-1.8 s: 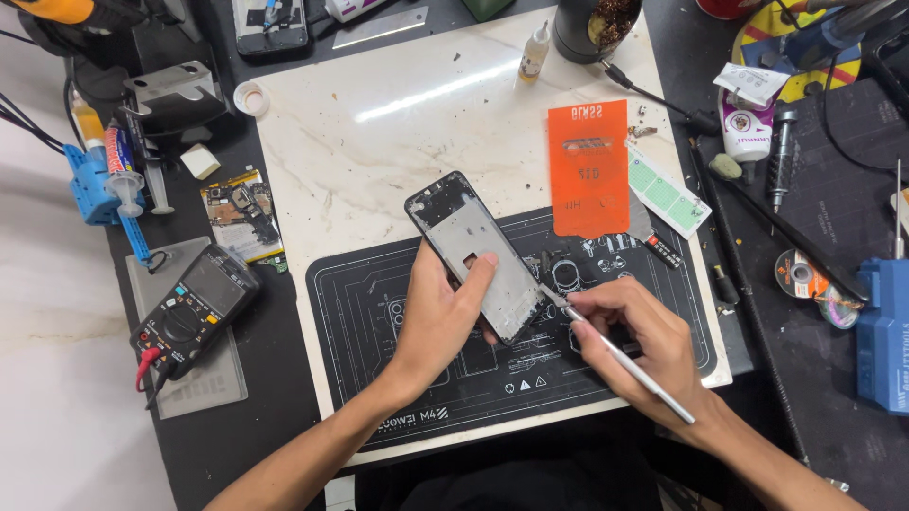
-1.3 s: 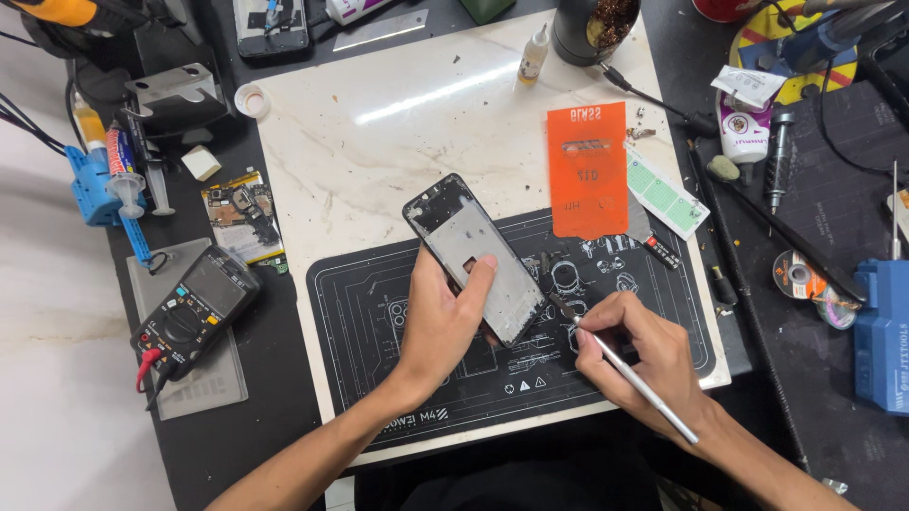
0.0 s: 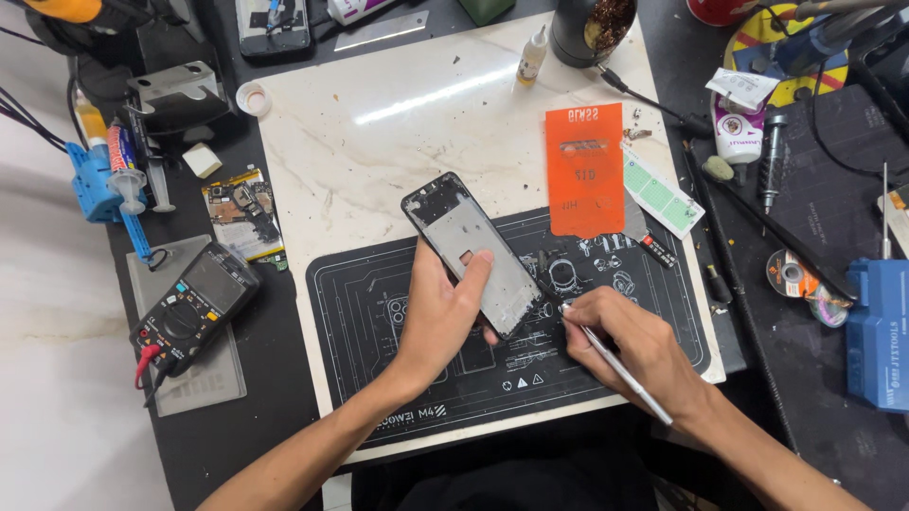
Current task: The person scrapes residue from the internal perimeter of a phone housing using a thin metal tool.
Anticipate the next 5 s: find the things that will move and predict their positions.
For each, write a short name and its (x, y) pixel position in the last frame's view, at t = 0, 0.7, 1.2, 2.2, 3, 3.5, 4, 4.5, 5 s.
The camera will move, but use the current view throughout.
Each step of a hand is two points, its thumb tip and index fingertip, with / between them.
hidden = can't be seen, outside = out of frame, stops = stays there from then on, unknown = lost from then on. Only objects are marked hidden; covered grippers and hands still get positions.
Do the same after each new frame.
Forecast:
phone housing with silver inner plate: (472, 255) (471, 251) (473, 252) (470, 252) (472, 250) (472, 249) (526, 213) (493, 215) (470, 262)
left hand: (487, 252)/(475, 239) (486, 255)/(473, 237) (485, 249)/(475, 235) (482, 245)/(471, 231) (485, 250)/(473, 228) (492, 247)/(476, 226) (494, 306)/(441, 196) (506, 288)/(516, 287) (506, 322)/(520, 302)

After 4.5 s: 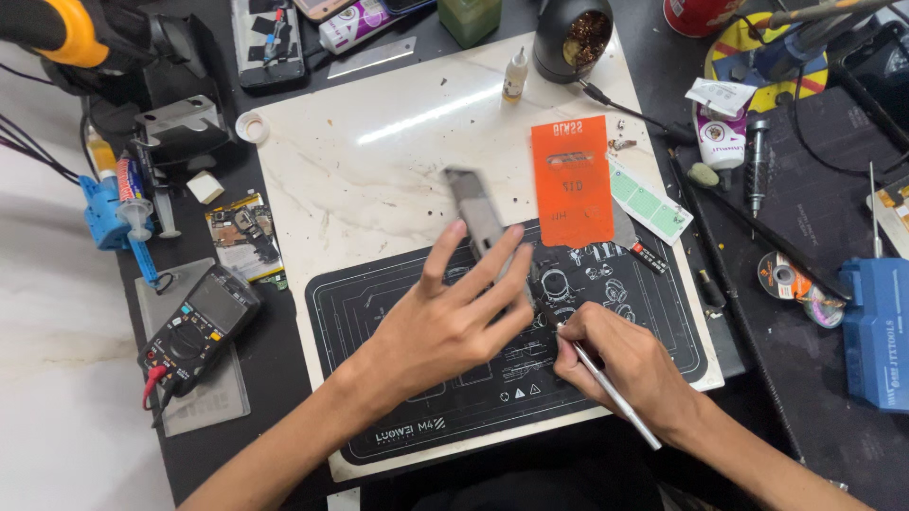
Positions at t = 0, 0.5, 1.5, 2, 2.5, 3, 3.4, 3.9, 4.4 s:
phone housing with silver inner plate: (486, 234) (465, 280) (464, 284) (459, 274) (459, 276) (460, 279) (461, 278) (468, 283) (467, 284)
left hand: (500, 304)/(510, 303) (502, 338)/(514, 318) (498, 339)/(511, 316) (503, 339)/(519, 318) (503, 339)/(517, 318) (500, 334)/(515, 316) (499, 335)/(517, 317) (503, 344)/(519, 326) (504, 345)/(518, 325)

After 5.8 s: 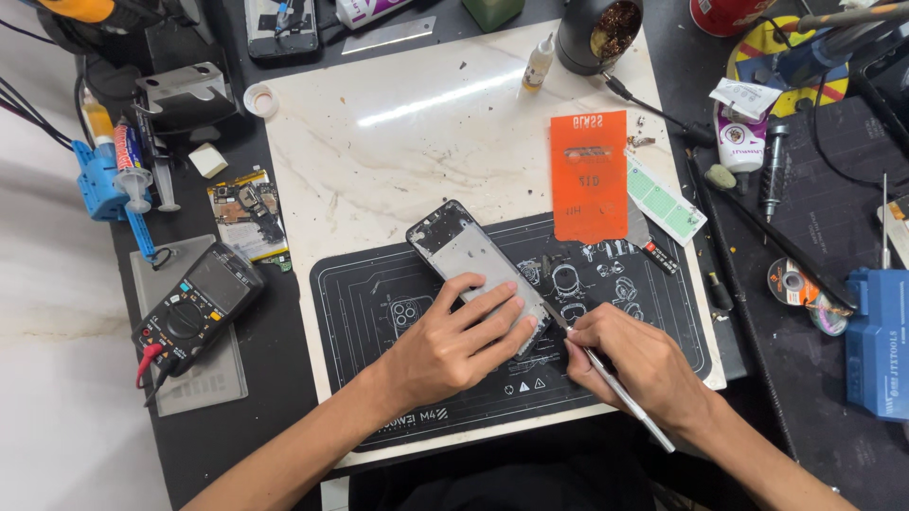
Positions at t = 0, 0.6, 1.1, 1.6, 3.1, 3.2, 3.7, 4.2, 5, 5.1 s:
phone housing with silver inner plate: (480, 277) (480, 277) (479, 277) (479, 277) (479, 278) (476, 276) (478, 278) (482, 287) (483, 295) (483, 295)
thin metal scraping knife: (609, 378) (604, 369) (604, 363) (605, 372) (598, 370) (596, 365) (597, 364) (604, 378) stops
right hand: (567, 348)/(579, 336) (562, 341)/(576, 327) (564, 335)/(573, 319) (562, 343)/(573, 329) (556, 341)/(569, 326) (555, 338)/(568, 324) (556, 337)/(569, 322) (561, 348)/(576, 338) stops

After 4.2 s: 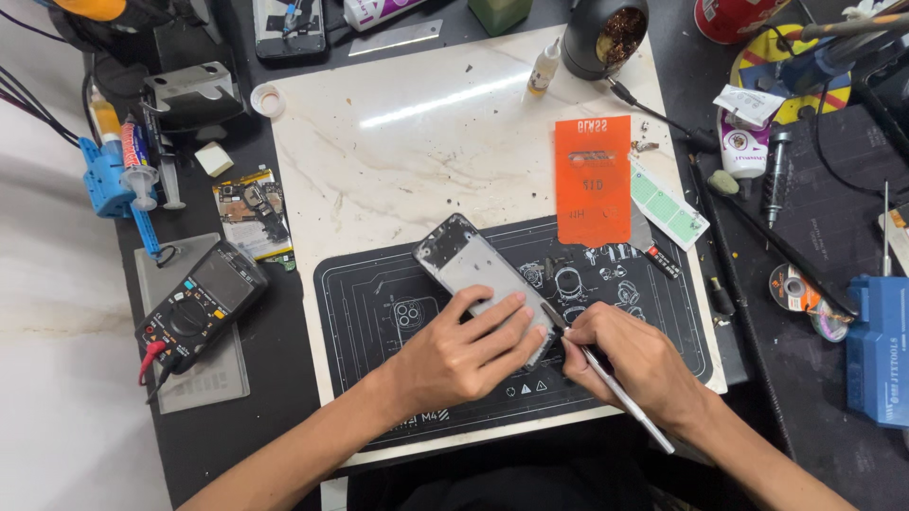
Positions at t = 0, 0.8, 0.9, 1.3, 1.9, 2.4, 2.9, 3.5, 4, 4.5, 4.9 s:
thin metal scraping knife: (608, 380) (615, 380) (614, 379) (616, 384) (616, 385) (599, 368) (606, 371) (629, 376) (619, 387) stops
right hand: (565, 351)/(580, 341) (570, 351)/(582, 339) (567, 352)/(581, 340) (574, 355)/(587, 342) (571, 359)/(585, 345) (557, 344)/(570, 329) (562, 343)/(575, 332) (584, 345)/(593, 325) (572, 358)/(579, 340) (570, 354)/(582, 341) (567, 349)/(586, 345)

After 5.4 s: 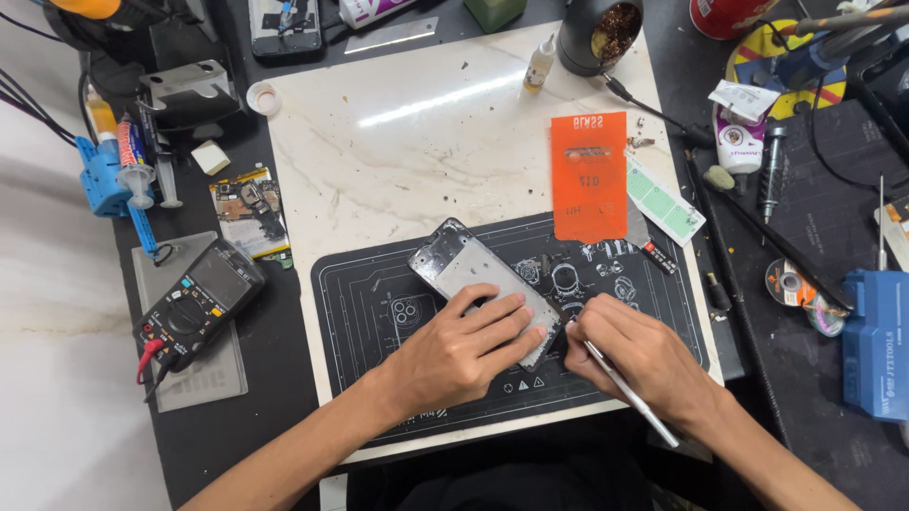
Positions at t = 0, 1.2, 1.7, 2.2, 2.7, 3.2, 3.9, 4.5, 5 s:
thin metal scraping knife: (615, 376) (608, 366) (613, 365) (610, 365) (599, 357) (598, 354) (593, 349) (623, 355) (612, 368)
right hand: (567, 349)/(587, 342) (561, 347)/(580, 335) (567, 349)/(574, 331) (560, 351)/(572, 332) (554, 344)/(564, 327) (551, 334)/(561, 323) (543, 335)/(551, 317) (578, 334)/(587, 321) (569, 349)/(571, 330)

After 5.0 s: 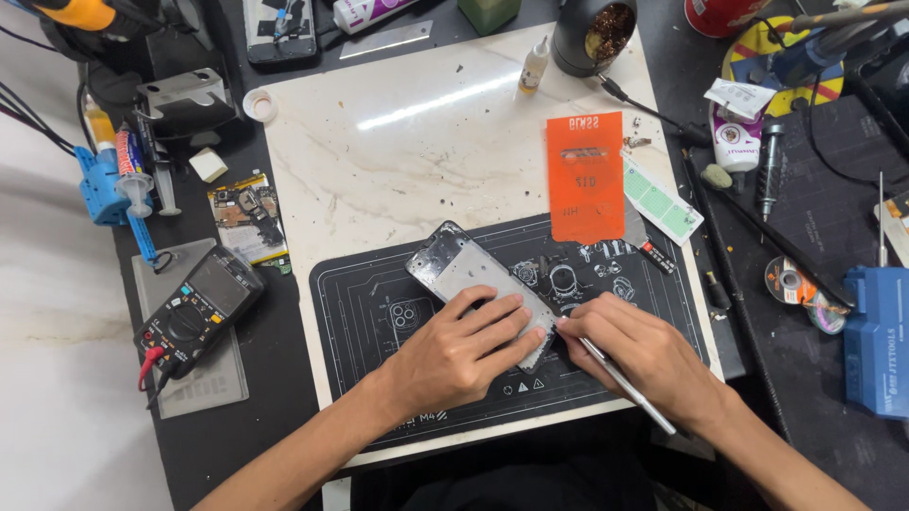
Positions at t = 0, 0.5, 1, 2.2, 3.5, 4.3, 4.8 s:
phone housing with silver inner plate: (481, 295) (484, 295) (484, 295) (499, 316) stops
thin metal scraping knife: (609, 368) (629, 381) (631, 384) (629, 381) (590, 359) (624, 357) (608, 363)
right hand: (566, 348)/(568, 329) (581, 357)/(589, 344) (583, 354)/(592, 341) (581, 362)/(590, 343) (550, 340)/(560, 324) (568, 333)/(575, 315) (554, 339)/(564, 323)

